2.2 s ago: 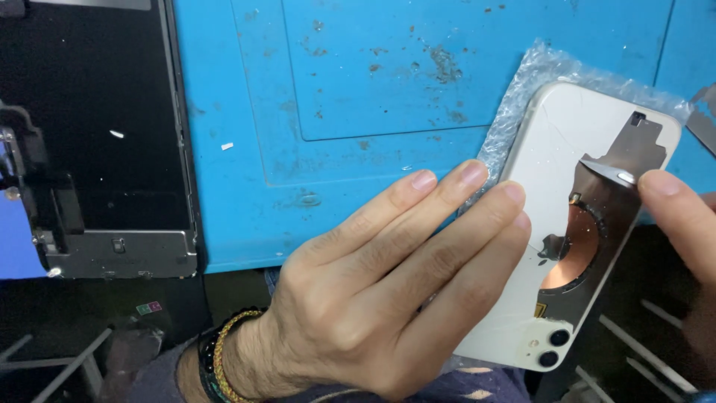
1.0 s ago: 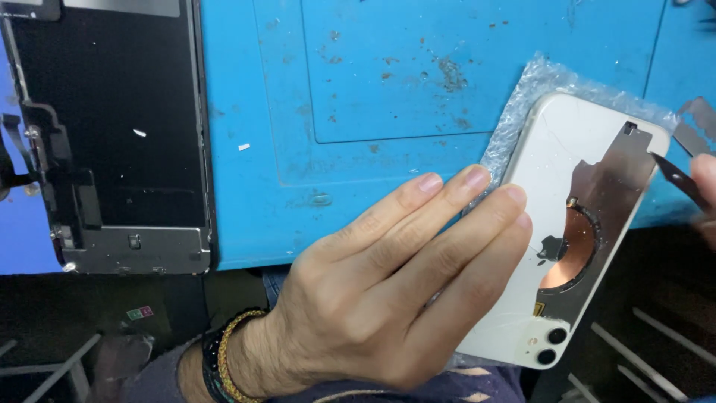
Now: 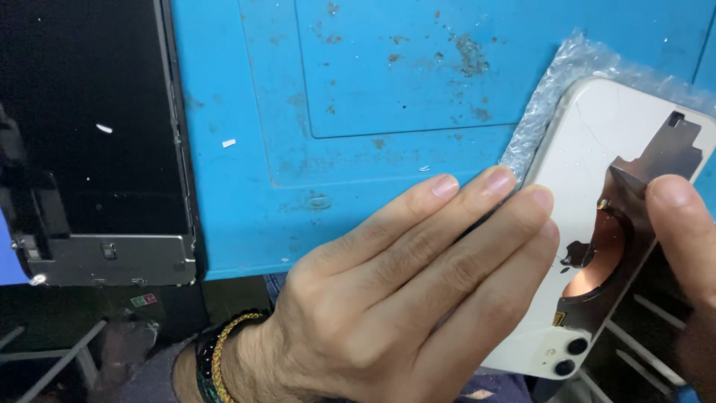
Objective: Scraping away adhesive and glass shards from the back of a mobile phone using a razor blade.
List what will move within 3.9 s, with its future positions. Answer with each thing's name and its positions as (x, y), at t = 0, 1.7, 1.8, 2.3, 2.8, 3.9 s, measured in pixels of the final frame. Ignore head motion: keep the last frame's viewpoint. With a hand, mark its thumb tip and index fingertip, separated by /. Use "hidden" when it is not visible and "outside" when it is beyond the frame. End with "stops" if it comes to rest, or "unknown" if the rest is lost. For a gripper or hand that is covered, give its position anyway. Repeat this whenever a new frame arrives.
white iPhone with broken back glass: (593, 232) (670, 366) (666, 369) (663, 370) (650, 330) (591, 290)
bubble wrap sheet: (529, 146) (582, 250) (578, 252) (577, 250) (557, 218) (521, 194)
craft knife with pointed blade: (640, 187) outside outside stops
double-edge razor blade: outside outside outside outside (657, 249) (627, 211)
left hand: (493, 268)/(546, 217) (525, 362)/(593, 314) (526, 364)/(594, 319) (524, 367)/(594, 320) (527, 344)/(578, 295) (506, 333)/(537, 273)
right hand: (658, 190)/(593, 193) outside outside outside (690, 288)/(698, 256) (692, 254)/(655, 220)

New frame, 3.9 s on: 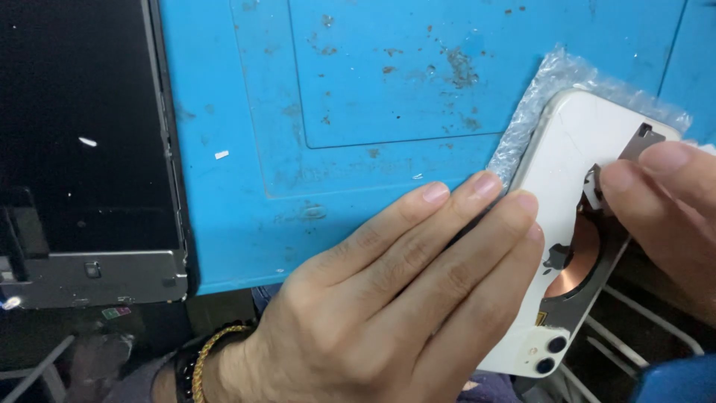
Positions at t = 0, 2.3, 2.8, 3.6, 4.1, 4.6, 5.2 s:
white iPhone with broken back glass: (573, 237) (449, 224) (448, 228) (592, 297) (575, 271) (575, 257) (575, 252)
bubble wrap sheet: (511, 157) (414, 152) (414, 156) (495, 207) (493, 192) (496, 184) (497, 183)
double-edge razor blade: (596, 187) hidden hidden (603, 191) (619, 177) (585, 195) (585, 190)
left hand: (498, 283)/(525, 227) (440, 285)/(446, 193) (434, 290)/(446, 198) (520, 327)/(558, 296) (488, 284)/(527, 283) (473, 275)/(513, 277) (476, 272)/(509, 276)

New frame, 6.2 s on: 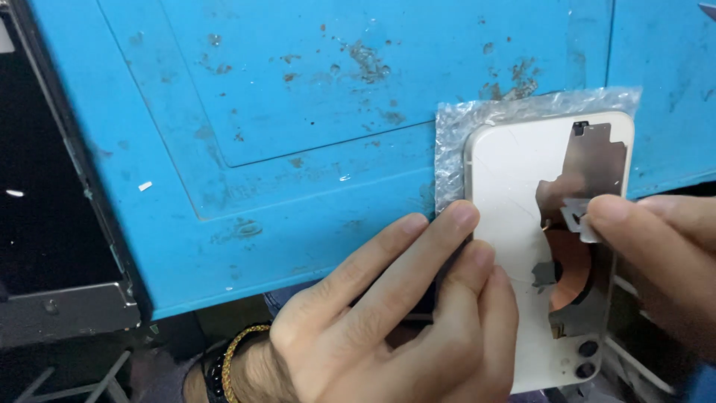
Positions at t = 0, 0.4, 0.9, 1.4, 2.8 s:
white iPhone with broken back glass: (544, 253) (535, 252) (528, 257) (515, 260) (505, 290)
bubble wrap sheet: (450, 185) (450, 185) (448, 185) (438, 188) (423, 194)
double-edge razor blade: (582, 218) (570, 206) (565, 197) (574, 190) hidden
left hand: (457, 269)/(500, 276) (441, 275)/(480, 279) (437, 287)/(466, 293) (432, 291)/(459, 294) (428, 321)/(442, 306)
right hand: (598, 254)/(617, 217) (582, 262)/(598, 202) (585, 271)/(577, 196) (588, 240)/(583, 198) (600, 203)/(612, 155)

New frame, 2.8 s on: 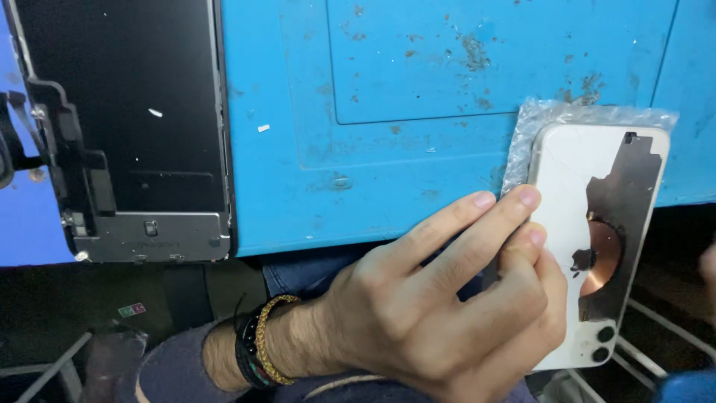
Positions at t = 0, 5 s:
white iPhone with broken back glass: (587, 246) (612, 237)
left hand: (512, 273)/(522, 264) (520, 241)/(566, 243)

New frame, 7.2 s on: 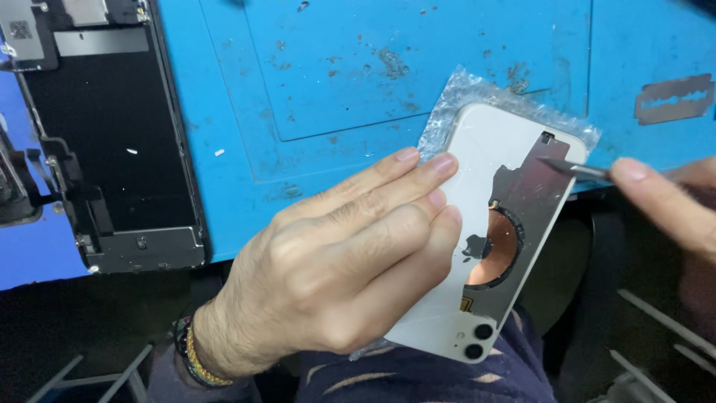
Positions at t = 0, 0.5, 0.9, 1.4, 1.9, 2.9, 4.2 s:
white iPhone with broken back glass: (486, 233) (517, 264) (434, 245) (434, 245) (372, 199) (336, 190) (339, 191)
bubble wrap sheet: (433, 140) (455, 159) (387, 167) (387, 167) (346, 112) (296, 122) (298, 120)
craft knife with pointed blade: (602, 176) outside (708, 29) stops
double-edge razor blade: (673, 100) (673, 100) (655, 112) (648, 168) (483, 178) (448, 168) (447, 167)
left hand: (435, 224)/(444, 209) (463, 294)/(507, 262) (303, 246)/(333, 208) (291, 202)/(341, 93) (422, 272)/(329, 153) (321, 177)/(294, 164) (334, 167)/(295, 173)
right hand: (641, 195)/(632, 198) outside (663, 126)/(659, 88) (659, 167)/(673, 166) (536, 193)/(483, 174) (521, 177)/(460, 157) (518, 185)/(459, 153)

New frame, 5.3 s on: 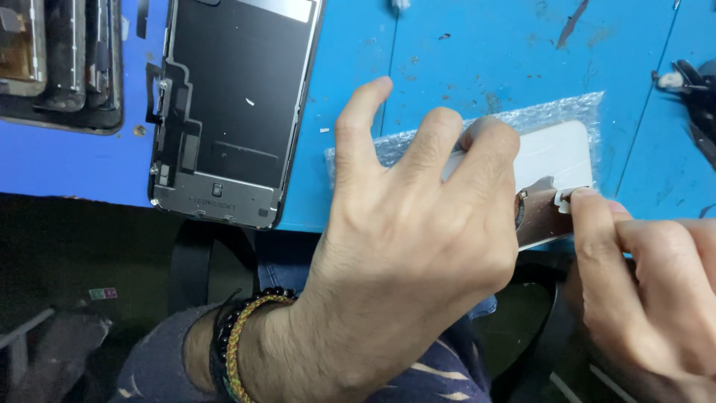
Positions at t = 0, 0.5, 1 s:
white iPhone with broken back glass: (512, 193) (530, 221) hidden
bubble wrap sheet: (503, 120) (535, 133) hidden
double-edge razor blade: (571, 199) (598, 222) hidden
left hand: (542, 189)/(471, 171) (515, 290)/(513, 161) unknown
right hand: (616, 220)/(583, 195) (641, 271)/(620, 221) unknown

